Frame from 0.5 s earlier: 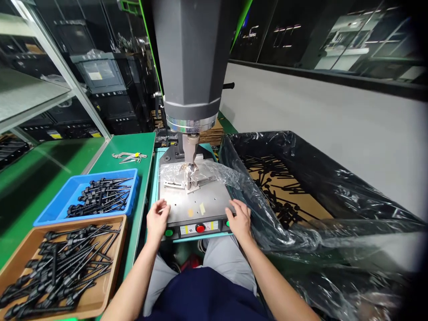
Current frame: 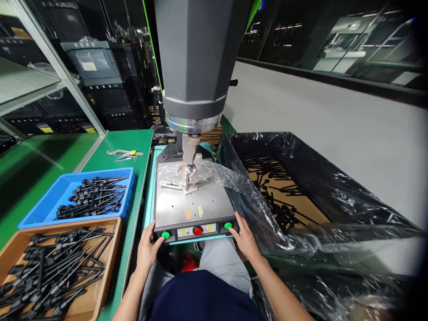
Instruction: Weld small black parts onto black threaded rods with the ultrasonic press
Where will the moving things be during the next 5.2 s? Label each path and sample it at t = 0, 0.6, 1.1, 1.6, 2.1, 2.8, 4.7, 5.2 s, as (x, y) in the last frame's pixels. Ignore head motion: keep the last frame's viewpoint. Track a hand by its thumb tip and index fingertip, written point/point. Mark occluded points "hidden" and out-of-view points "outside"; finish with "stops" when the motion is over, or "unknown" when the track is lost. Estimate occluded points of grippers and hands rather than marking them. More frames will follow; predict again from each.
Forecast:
black threaded rod: hidden hidden hidden (199, 182) (191, 168) (193, 203) hidden hidden
clear plastic film strip: (199, 173) (199, 173) (199, 173) (202, 172) (200, 172) (186, 181) stops
left hand: (162, 233)/(155, 219) (163, 234)/(150, 219) (165, 216)/(162, 211) (179, 175)/(181, 179) (180, 173)/(179, 173) (174, 188)/(173, 190) outside outside
right hand: (230, 226)/(235, 210) (229, 226)/(236, 211) (231, 221)/(234, 211) (198, 185)/(197, 176) (189, 170)/(187, 165) (189, 208)/(190, 199) unknown

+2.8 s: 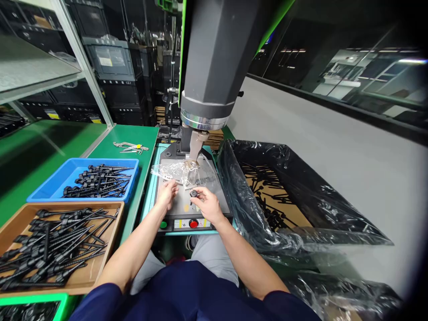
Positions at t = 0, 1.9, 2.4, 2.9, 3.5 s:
black threaded rod: (195, 194) hidden hidden hidden (186, 216)
small black round part: hidden hidden outside (152, 208) (180, 213)
left hand: (178, 181)/(176, 183) outside outside (155, 215)/(152, 205) (180, 219)/(179, 211)

